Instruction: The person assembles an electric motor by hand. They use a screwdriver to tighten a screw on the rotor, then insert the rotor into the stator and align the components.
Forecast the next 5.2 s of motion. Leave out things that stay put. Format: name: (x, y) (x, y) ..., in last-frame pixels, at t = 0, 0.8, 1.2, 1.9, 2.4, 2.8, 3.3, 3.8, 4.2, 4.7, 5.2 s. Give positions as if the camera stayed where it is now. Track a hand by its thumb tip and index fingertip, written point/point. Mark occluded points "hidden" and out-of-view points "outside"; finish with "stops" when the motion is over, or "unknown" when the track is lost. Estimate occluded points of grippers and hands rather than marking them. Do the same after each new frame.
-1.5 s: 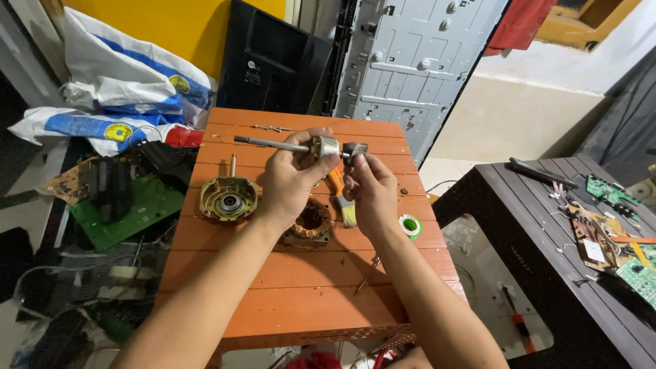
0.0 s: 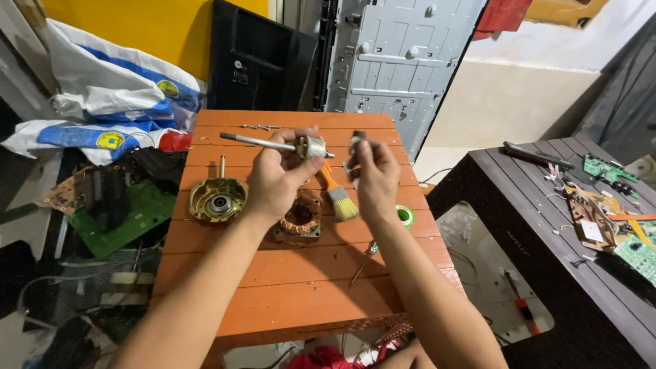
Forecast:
metal rotor with long shaft: (310, 148) (302, 149) (310, 154) (402, 146) (388, 152) (381, 151) (355, 157) (329, 164) (322, 169) (323, 166) (316, 168)
brass motor cover with side pin: (218, 200) (218, 200) (218, 200) (218, 200) (218, 200) (216, 196) (232, 130) (242, 123) (256, 136) (261, 126) (296, 135)
small gray sandpaper piece: (358, 139) hidden hidden (356, 185) stops
left hand: (326, 158)/(312, 134) (322, 145)/(308, 146) (330, 150)/(306, 145) (260, 134)/(245, 130) (226, 182)/(204, 177) (205, 178)/(200, 180) (221, 110)/(232, 115) (234, 104)/(262, 109) (272, 122)/(268, 116) (272, 125)/(261, 117) (320, 149)/(306, 126)
right hand: (364, 141)/(354, 147) (327, 161)/(326, 155) (314, 172)/(328, 141) (397, 142)/(396, 149) (388, 145)/(386, 152) (377, 146)/(378, 153) (347, 161)/(357, 146) (319, 172)/(330, 148) (311, 178)/(323, 145) (310, 178)/(329, 147) (298, 183)/(323, 152)

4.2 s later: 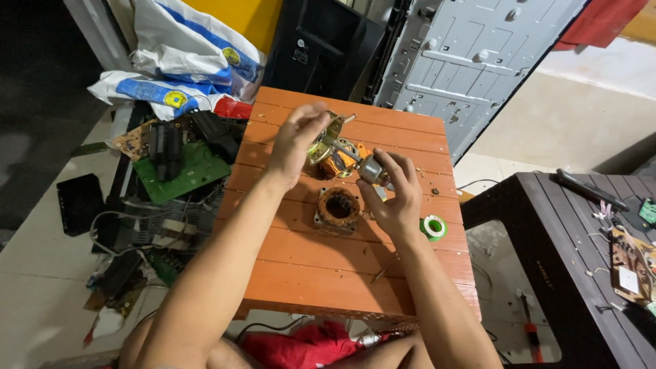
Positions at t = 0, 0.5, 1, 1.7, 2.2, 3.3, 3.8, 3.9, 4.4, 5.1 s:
metal rotor with long shaft: (371, 170) (373, 168) (365, 168) (278, 102) (309, 112) (324, 134) stops
brass motor cover with side pin: (324, 138) (331, 131) (364, 148) (264, 104) (295, 111) (362, 129) (367, 124) (365, 122) (359, 130) (357, 131)
stator with copper windings: (337, 209) (337, 209) (337, 209) (337, 209) (375, 167) (380, 158) stops
left hand: (332, 114)/(327, 105) (332, 118)/(320, 104) (376, 153)/(363, 123) (243, 89)/(259, 77) (276, 87)/(284, 89) (367, 130)/(354, 137) (366, 125)/(355, 139) (368, 126)/(356, 140) (362, 128)/(349, 137) (369, 138)/(352, 132)
right hand: (358, 176)/(377, 147) (357, 176)/(383, 150) (345, 179)/(376, 154) (331, 214)/(344, 173) (347, 184)/(402, 129) (350, 176)/(401, 137) (350, 172)/(398, 137) (352, 173)/(399, 138) (353, 173)/(391, 140) (348, 177)/(388, 134)

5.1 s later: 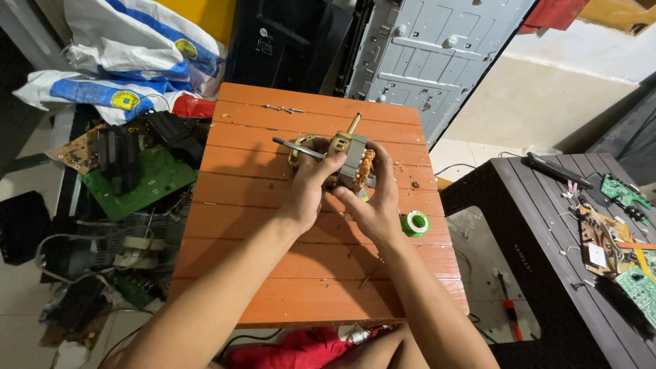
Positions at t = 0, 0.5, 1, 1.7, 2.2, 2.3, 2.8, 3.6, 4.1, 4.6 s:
metal rotor with long shaft: (299, 148) (317, 138) (294, 116) (273, 126) (272, 118) (279, 110) (267, 109) (310, 131) (255, 145) (250, 138)
brass motor cover with side pin: (338, 152) (294, 128) (272, 124) (250, 126) (249, 124) (253, 123) (264, 137) (287, 136) (286, 138) (294, 134)
stator with copper windings: (356, 163) (313, 140) (290, 118) (269, 128) (268, 121) (274, 115) (267, 115) (307, 132) (304, 136) (313, 151)
perforated brass motor end cover: (302, 150) (302, 150) (302, 150) (302, 150) (302, 150) (302, 150) (325, 146) (378, 123) (356, 127) (351, 146)
orange and black tape measure: (321, 172) (321, 172) (321, 172) (319, 174) (361, 138) (361, 142) (376, 155) hidden hidden hidden
left hand: (349, 150)/(329, 140) (276, 108)/(304, 102) (257, 106)/(277, 107) (226, 103)/(259, 108) (225, 101)/(254, 106) (227, 99)/(259, 101) (227, 103)/(271, 104) (275, 107)/(307, 114) (268, 111)/(311, 124) (306, 121)/(316, 125)
right hand: (328, 190)/(367, 140) (373, 166)/(392, 137) (327, 189)/(316, 155) (320, 183)/(319, 163) (372, 148)/(379, 137) (362, 143)/(372, 127) (315, 161)/(327, 128) (417, 115)/(385, 103) (367, 135)/(383, 94) (380, 120)/(353, 123)

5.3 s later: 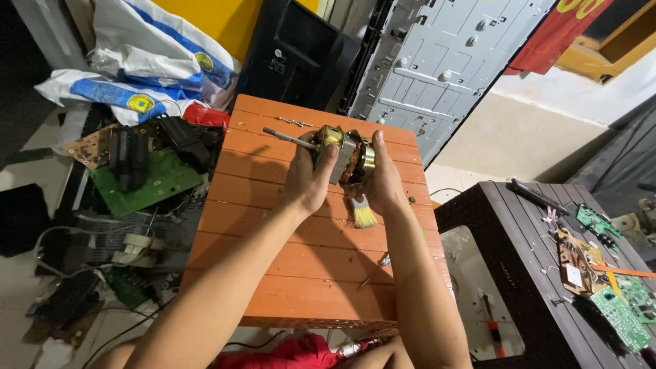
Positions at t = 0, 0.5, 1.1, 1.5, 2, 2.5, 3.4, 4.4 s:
brass motor cover with side pin: (329, 141) (329, 142) (315, 138) (319, 142) (323, 151) (326, 145) (332, 131) (323, 136)
stator with copper windings: (345, 159) (345, 159) (328, 151) (332, 154) (333, 149) (336, 154) (346, 147) (336, 151)
perforated brass motor end cover: (362, 162) (359, 161) (345, 150) (347, 153) (347, 150) (349, 165) (362, 152) (353, 146)
left hand: (341, 146)/(328, 138) (337, 140)/(326, 137) (320, 124)/(325, 136) (320, 129)/(327, 143) (325, 119)/(344, 141) (307, 124)/(341, 156) (340, 141)/(330, 122) (339, 133)/(327, 130)
right hand: (383, 134)/(367, 145) (377, 142)/(359, 146) (337, 177)/(351, 129) (330, 182)/(355, 123) (354, 152)/(357, 118) (355, 175)/(350, 139) (385, 143)/(345, 133) (342, 149)/(356, 118)

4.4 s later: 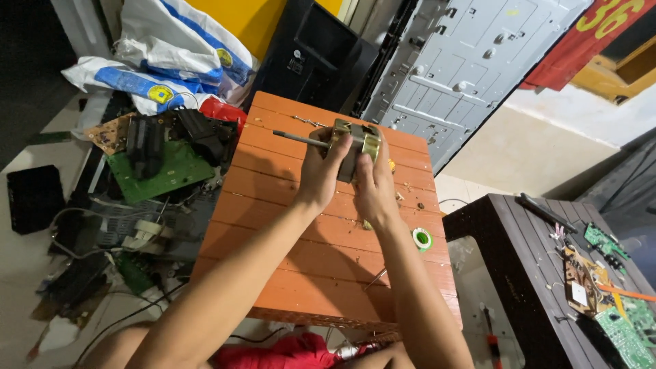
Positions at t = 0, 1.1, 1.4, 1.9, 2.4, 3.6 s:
metal rotor with long shaft: (301, 138) (345, 187) (339, 204) (330, 228) (329, 222) (347, 234)
brass motor cover with side pin: (340, 136) (366, 193) (351, 232) (309, 204) (309, 201) (325, 215)
stator with copper windings: (352, 152) (383, 198) (350, 241) (301, 197) (300, 192) (322, 202)
perforated brass motor end cover: (370, 148) (396, 199) (350, 248) (291, 191) (291, 184) (319, 188)
left hand: (357, 135)/(344, 131) (367, 189)/(377, 181) (354, 243)/(338, 240) (321, 214)/(286, 188) (318, 213)/(283, 180) (343, 186)/(339, 184)
right hand: (358, 150)/(373, 121) (430, 172)/(397, 148) (375, 239)/(373, 213) (359, 164)/(355, 156) (327, 130)/(329, 126) (354, 194)/(349, 192)

